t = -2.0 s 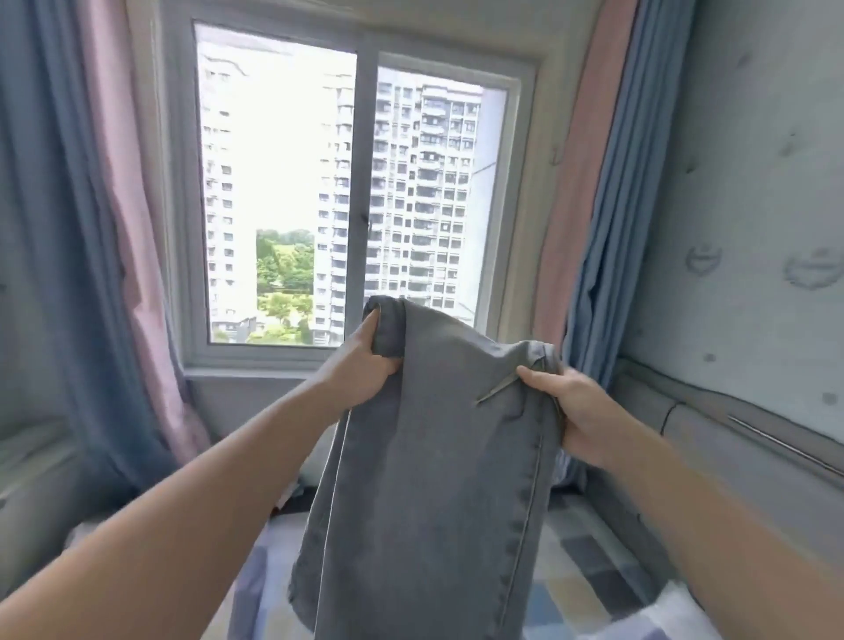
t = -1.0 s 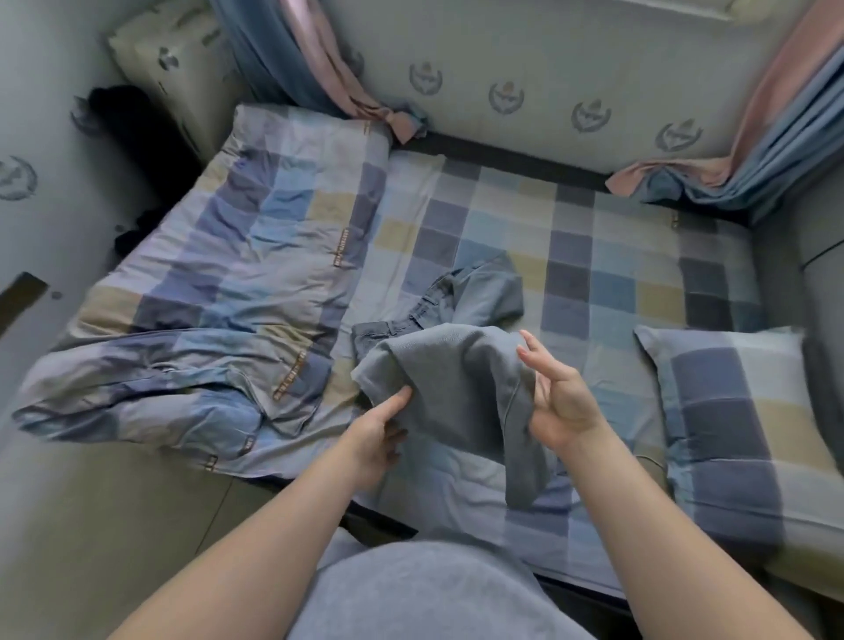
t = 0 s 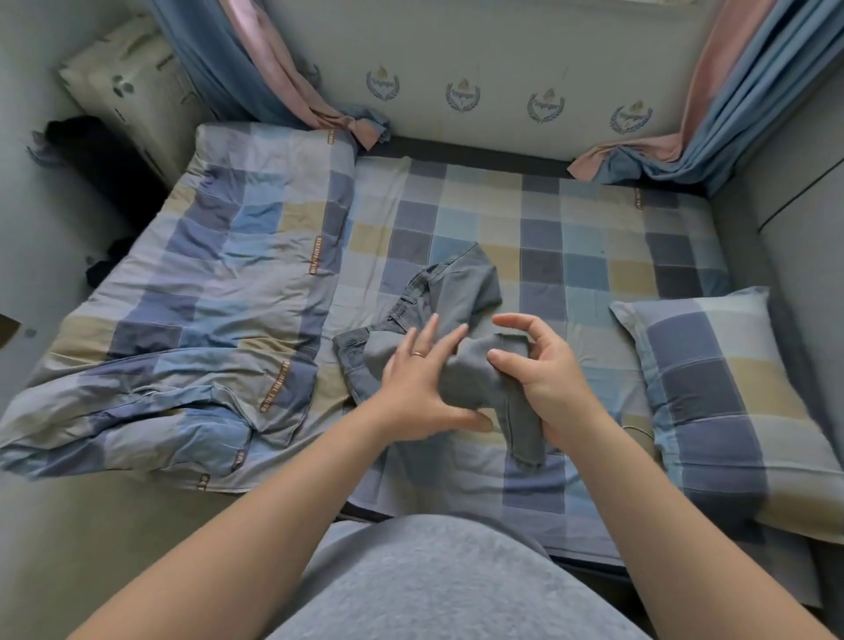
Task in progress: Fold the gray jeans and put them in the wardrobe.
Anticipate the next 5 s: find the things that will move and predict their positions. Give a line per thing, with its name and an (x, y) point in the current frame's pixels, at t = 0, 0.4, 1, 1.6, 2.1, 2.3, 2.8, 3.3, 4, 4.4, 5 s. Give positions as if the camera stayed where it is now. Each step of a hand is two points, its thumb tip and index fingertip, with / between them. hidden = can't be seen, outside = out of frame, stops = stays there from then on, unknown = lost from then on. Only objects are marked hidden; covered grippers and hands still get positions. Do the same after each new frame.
gray jeans: (462, 354) (461, 360) (476, 365) (457, 357) (447, 377) (455, 371) (473, 353) (443, 385) (472, 385) (450, 385) (443, 395)
left hand: (491, 424)/(469, 323) (466, 319)/(482, 322) (486, 314)/(477, 294) (470, 321)/(474, 317) (461, 275)/(460, 280) (448, 273)/(444, 302) (471, 361)/(459, 366) (448, 274)/(459, 274) (478, 384)/(461, 354) (452, 309)/(452, 313) (409, 296)/(423, 312)
right hand: (488, 356)/(490, 323) (462, 380)/(482, 293) (477, 336)/(474, 324) (512, 281)/(529, 262) (479, 373)/(474, 362) (500, 333)/(493, 323) (521, 256)/(514, 253) (443, 404)/(463, 347) (496, 297)/(482, 298) (494, 323)/(490, 302) (487, 373)/(485, 378)

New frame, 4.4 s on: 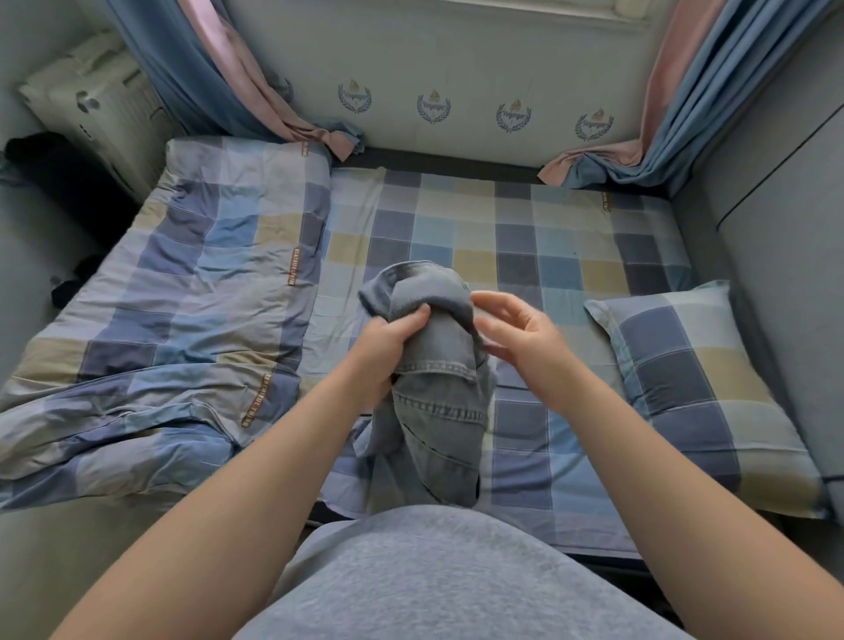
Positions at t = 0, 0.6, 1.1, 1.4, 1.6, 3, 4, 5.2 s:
gray jeans: (433, 383) (426, 393) (449, 408) (433, 418) (425, 431) (412, 432) (410, 410) (417, 318)
left hand: (430, 308)/(431, 313) (388, 298)/(403, 314) (446, 380)/(443, 322) (398, 331)/(409, 343) (426, 335)/(432, 348) (282, 420)/(294, 408) (275, 424)/(285, 392) (252, 195)/(256, 204)
right hand: (472, 319)/(467, 300) (468, 369)/(466, 375) (460, 339)/(457, 347) (448, 388)/(449, 353) (418, 412)/(433, 370) (548, 424)/(536, 412) (561, 397)/(539, 381) (603, 188)/(609, 196)

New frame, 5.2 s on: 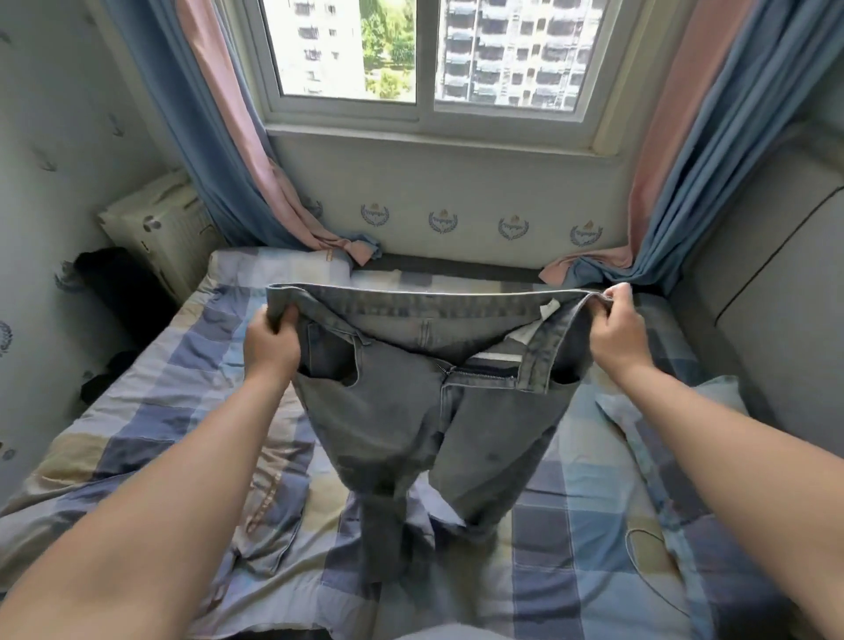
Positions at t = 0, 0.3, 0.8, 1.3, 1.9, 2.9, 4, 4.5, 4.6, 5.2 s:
gray jeans: (433, 416) (436, 302) (469, 106) (497, 48) (515, 48) (458, 30) (283, 217) (259, 275) (272, 287) (328, 408)
left hand: (292, 307)/(294, 314) (257, 90)/(262, 116) outside unknown
right hand: (594, 299)/(601, 306) (671, 40)/(679, 57) outside outside outside outside unknown

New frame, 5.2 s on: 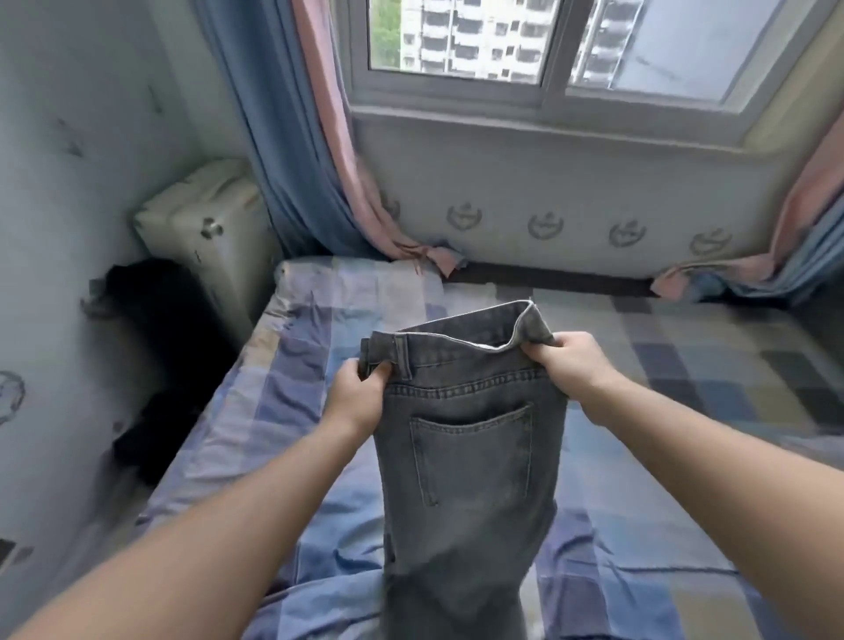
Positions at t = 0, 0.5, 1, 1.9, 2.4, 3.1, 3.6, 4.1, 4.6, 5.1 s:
gray jeans: (468, 482) (437, 474) (438, 538) (438, 538) (435, 605) (460, 630) (435, 588) outside outside outside
left hand: (386, 360)/(384, 372) (380, 376)/(369, 377) (395, 482)/(382, 455) outside outside outside outside unknown
right hand: (520, 341)/(522, 361) (451, 365)/(459, 365) (438, 457)/(450, 439) outside outside outside outside unknown

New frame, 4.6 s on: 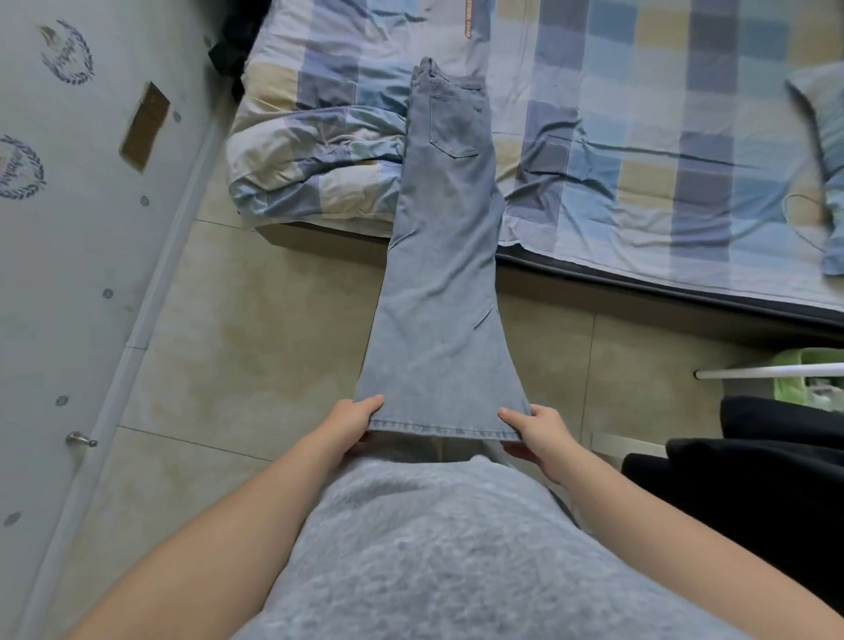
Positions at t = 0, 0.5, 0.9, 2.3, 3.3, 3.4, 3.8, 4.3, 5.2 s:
gray jeans: (446, 264) (451, 217) (455, 226) (446, 219) (450, 237) (451, 231) (453, 209) (464, 204) (449, 226)
left hand: (384, 396)/(376, 412) (397, 221)/(398, 229) (402, 92)/(406, 101) (409, 224)/(406, 228) (415, 222)/(409, 227) (415, 208)/(409, 214) (415, 129)/(414, 139) (428, 42)/(432, 43) (449, 99)/(410, 97)
right hand: (497, 411)/(500, 414) (510, 227)/(510, 228) (507, 94)/(507, 92) (495, 203)/(490, 206) (479, 225)/(484, 233) (485, 212)/(490, 218) (516, 129)/(516, 136) (521, 62)/(517, 63) (485, 129)/(510, 127)

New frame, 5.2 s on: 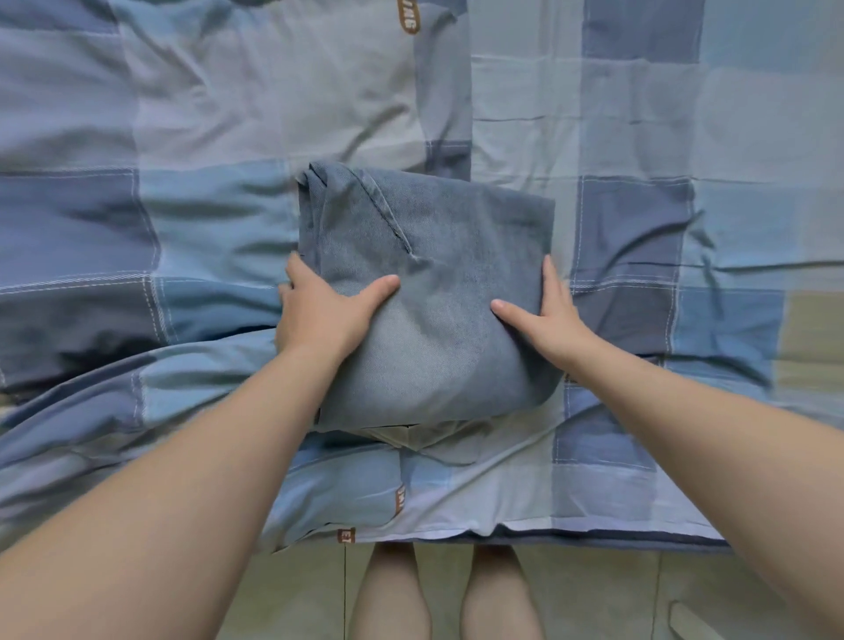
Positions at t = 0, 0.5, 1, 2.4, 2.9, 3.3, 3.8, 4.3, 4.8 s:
gray jeans: (429, 297) (443, 332) (514, 624) hidden hidden hidden outside outside outside
left hand: (396, 275)/(298, 254) (391, 309)/(362, 297) (434, 549)/(412, 567) unknown
right hand: (491, 303)/(542, 257) (513, 321)/(499, 336) (617, 580)/(597, 606) unknown

